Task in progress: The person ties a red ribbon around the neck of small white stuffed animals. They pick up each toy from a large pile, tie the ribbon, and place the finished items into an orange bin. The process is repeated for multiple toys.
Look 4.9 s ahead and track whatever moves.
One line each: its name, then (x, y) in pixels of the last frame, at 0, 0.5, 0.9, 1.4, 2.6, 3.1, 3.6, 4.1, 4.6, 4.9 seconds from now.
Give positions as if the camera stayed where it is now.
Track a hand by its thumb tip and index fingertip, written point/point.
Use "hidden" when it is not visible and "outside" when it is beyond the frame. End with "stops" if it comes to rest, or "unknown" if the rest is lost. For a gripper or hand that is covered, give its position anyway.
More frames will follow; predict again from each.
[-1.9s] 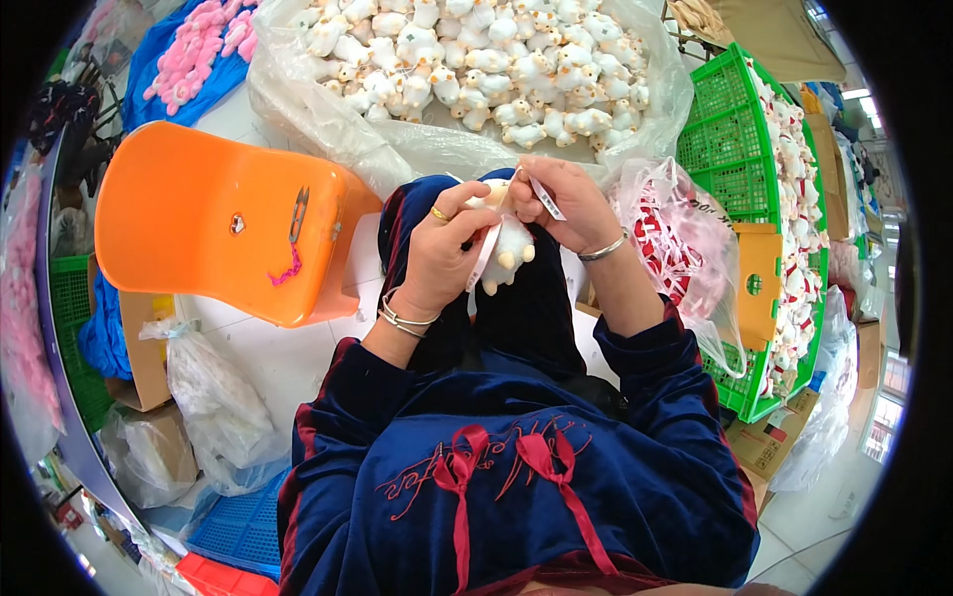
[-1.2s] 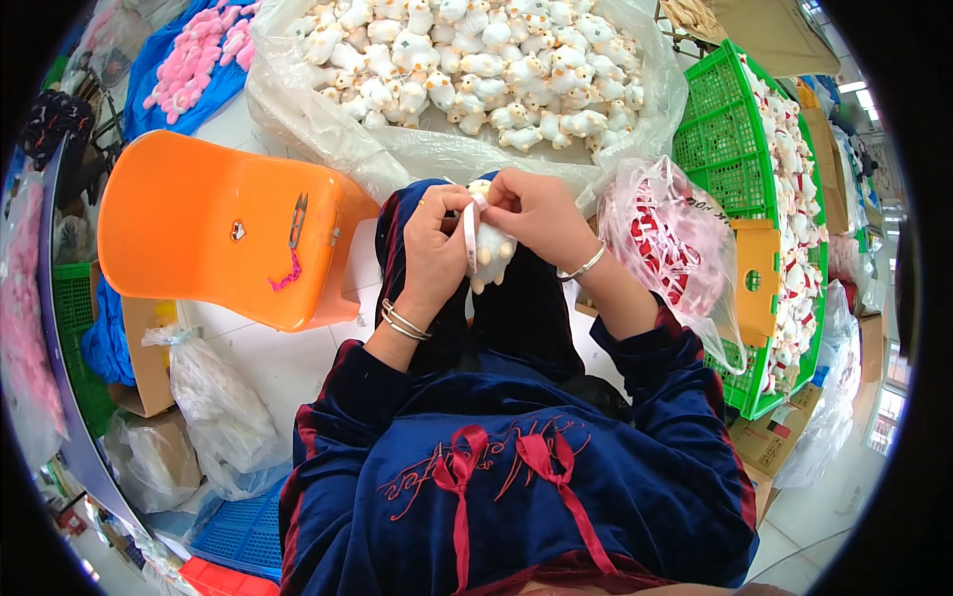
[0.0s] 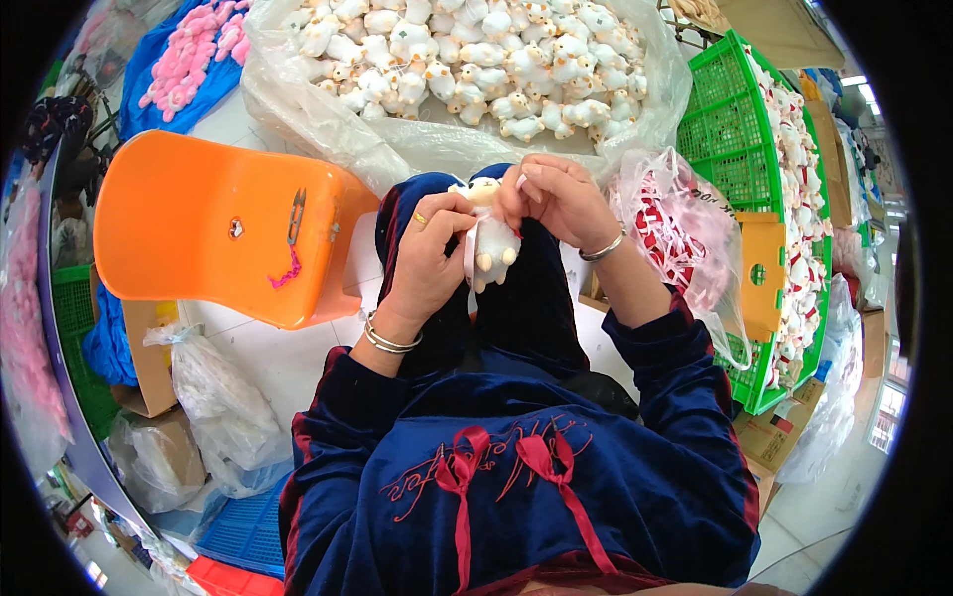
pink and red ribbon: (485, 215) (493, 231) (489, 218) (490, 215) (494, 215) (500, 221) stops
left hand: (477, 234)/(472, 226) (475, 234)/(480, 219) (483, 236)/(486, 236) (484, 225)/(486, 222) (480, 221)/(484, 217) (481, 229)/(483, 226) (487, 232)/(491, 226) stops
right hand: (527, 168)/(530, 199) (482, 229)/(485, 218) (491, 224)/(491, 214) (498, 218)/(499, 217) (500, 213)/(509, 219) (515, 222)/(515, 231) (501, 217)/(503, 213) (516, 222)/(513, 220) (512, 223)/(518, 241) (501, 221)/(502, 228)

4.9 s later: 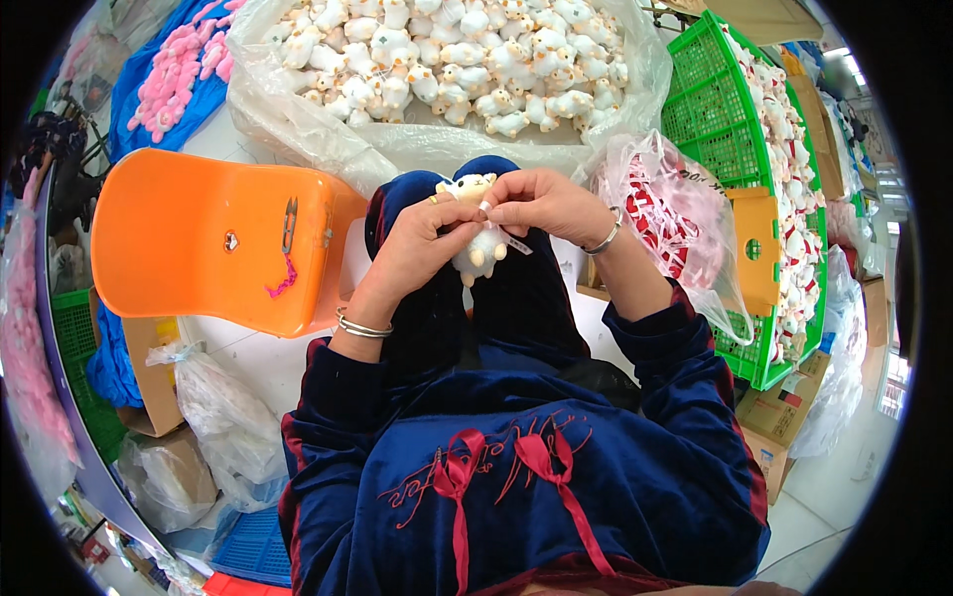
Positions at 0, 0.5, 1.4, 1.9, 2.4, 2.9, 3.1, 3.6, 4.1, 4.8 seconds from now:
left hand: (478, 227)/(484, 217) (478, 228)/(483, 220) (478, 219)/(477, 214) (475, 208)/(478, 216) (477, 207)/(477, 214) (472, 210)/(473, 215) (475, 214)/(473, 220) (470, 214)/(473, 222) (466, 217)/(462, 218) (456, 221)/(446, 219)
right hand: (489, 211)/(490, 218) (488, 207)/(486, 204) (471, 203)/(483, 201) (488, 217)/(489, 217) (481, 212)/(483, 204) (485, 218)/(488, 205) (488, 223)/(489, 212) (487, 220)/(482, 213) (484, 222)/(482, 214) (499, 220)/(495, 205)

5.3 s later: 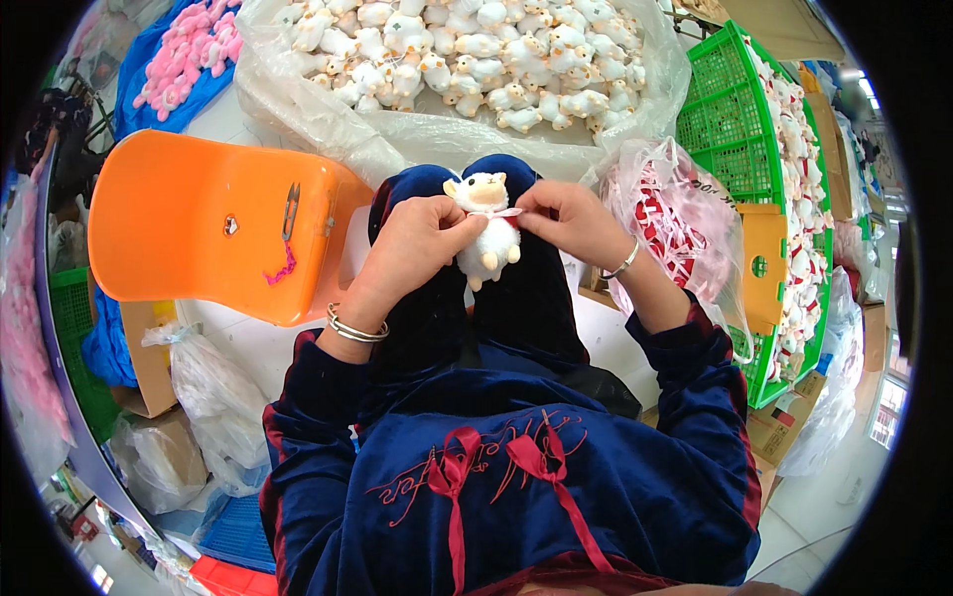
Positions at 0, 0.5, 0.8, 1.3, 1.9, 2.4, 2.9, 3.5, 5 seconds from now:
pink and red ribbon: (494, 215) (493, 216) (491, 215) (485, 216) (486, 222) (490, 224) (479, 215) (488, 229) (482, 235)
left hand: (481, 220)/(460, 238) (481, 231)/(458, 235) (478, 229)/(460, 235) (466, 231)/(456, 229) (479, 230)/(455, 244) (477, 252)/(463, 253) (462, 213)/(458, 219) (477, 225)/(473, 234) (468, 239)/(468, 240)
right hand: (524, 222)/(522, 214) (541, 246)/(544, 243) (517, 192)/(512, 201) (511, 272)/(512, 259) (499, 236)/(502, 232) (508, 238)/(515, 232) (502, 218)/(499, 206) (506, 225)/(497, 230) (503, 230)/(493, 228)

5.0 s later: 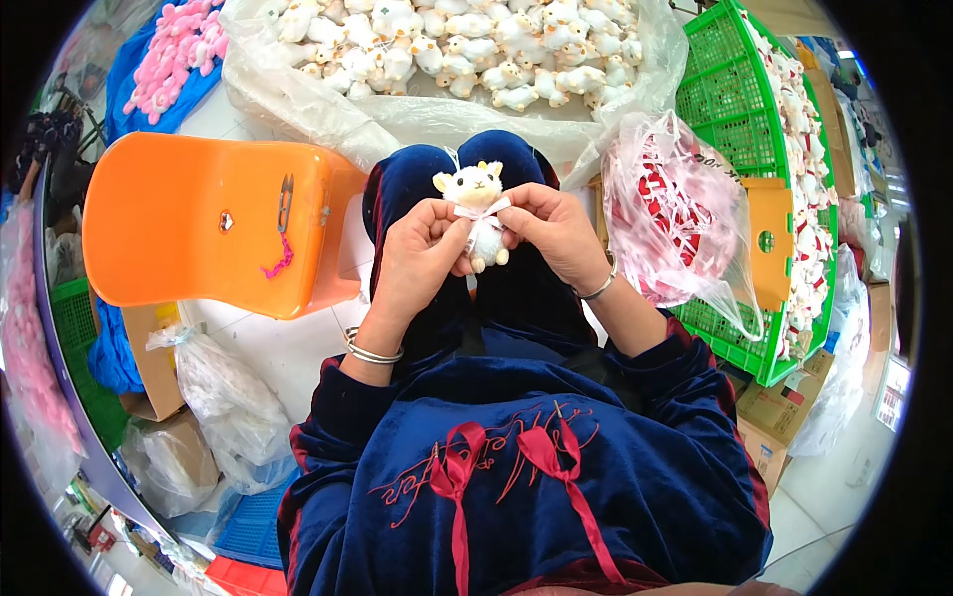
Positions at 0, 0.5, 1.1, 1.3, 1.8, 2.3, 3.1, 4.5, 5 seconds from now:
left hand: (466, 220)/(467, 221) (467, 217)/(467, 222) (465, 219)/(464, 221) (466, 218)/(467, 221) (463, 212)/(462, 224) (425, 215)/(438, 238) (491, 263)/(468, 211) (369, 59)/(340, 47) (408, 83)/(368, 72)
right hand: (502, 209)/(492, 207) (501, 208)/(496, 211) (499, 209)/(497, 211) (504, 206)/(499, 212) (495, 208)/(499, 220) (536, 183)/(519, 208) (484, 266)/(480, 203) (488, 87)/(487, 96) (479, 119)/(485, 126)

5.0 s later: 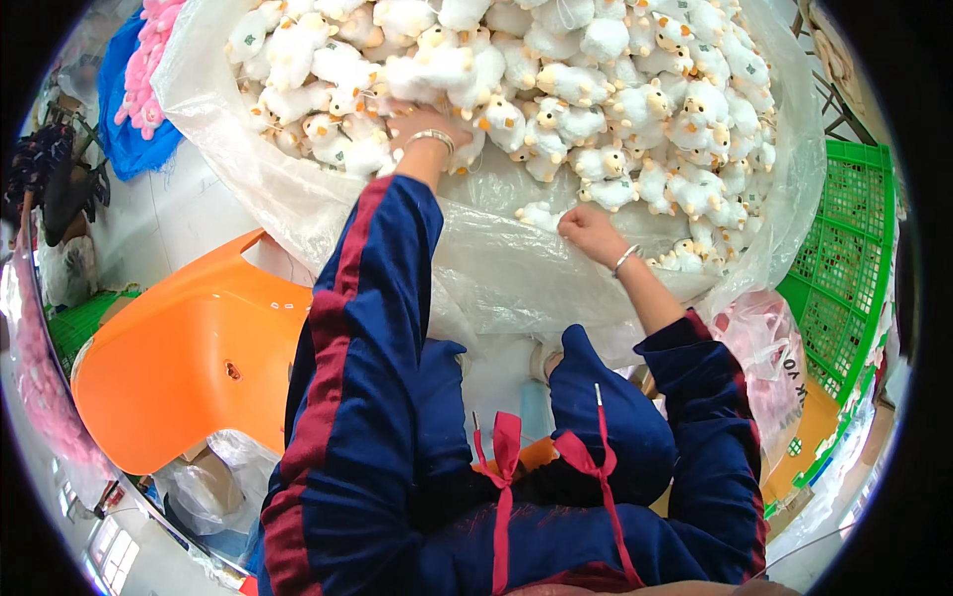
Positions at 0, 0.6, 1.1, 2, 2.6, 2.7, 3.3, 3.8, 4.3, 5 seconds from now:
small white plush sheep: hidden (473, 197) (305, 259) (217, 392) stops
bunch of white plush sheep: hidden hidden hidden (546, 216) (529, 211) (531, 207) (549, 212) (482, 216) (247, 381) (236, 371)
left hand: (470, 141)/(414, 109) (481, 213)/(470, 184) (319, 263)/(311, 226) (506, 235)/(537, 174) (506, 187)/(518, 165) (502, 186)/(514, 161) (540, 210)/(512, 186) (450, 223)/(405, 149) (265, 415)/(231, 402) (248, 421)/(231, 415)
right hand: (560, 227)/(564, 230) (534, 283)/(538, 287) (539, 280)/(544, 271) (560, 264)/(575, 218) (542, 254)/(553, 218) (545, 250)/(558, 217) (545, 206)/(546, 207) (496, 228)/(477, 220) (221, 337)/(244, 289) (622, 194)/(630, 201)

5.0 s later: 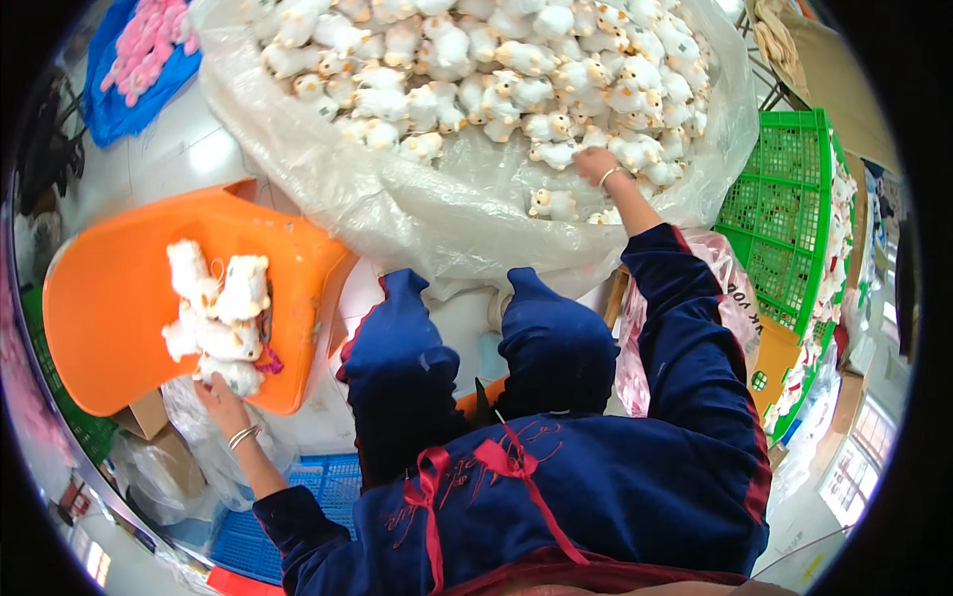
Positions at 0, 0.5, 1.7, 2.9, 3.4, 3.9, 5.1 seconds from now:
small white plush sheep: (554, 204) (530, 218) (558, 232) (527, 140) (211, 367) (198, 333) hidden
small white plush sheep: (418, 149) (418, 149) (404, 169) (423, 166) (225, 407) (194, 404) hidden
left hand: (214, 371)/(196, 370) (401, 132)/(387, 101) (411, 230)/(430, 193) (440, 184)/(431, 131) (249, 383)/(223, 359) (191, 390)/(171, 369) (470, 140)/(469, 120)
right hand: (566, 156)/(574, 164) (522, 233)/(534, 212) (546, 250)/(565, 238) (524, 156)/(527, 133) (239, 360)/(210, 329) (213, 316)/(235, 284) (603, 191)/(616, 188)

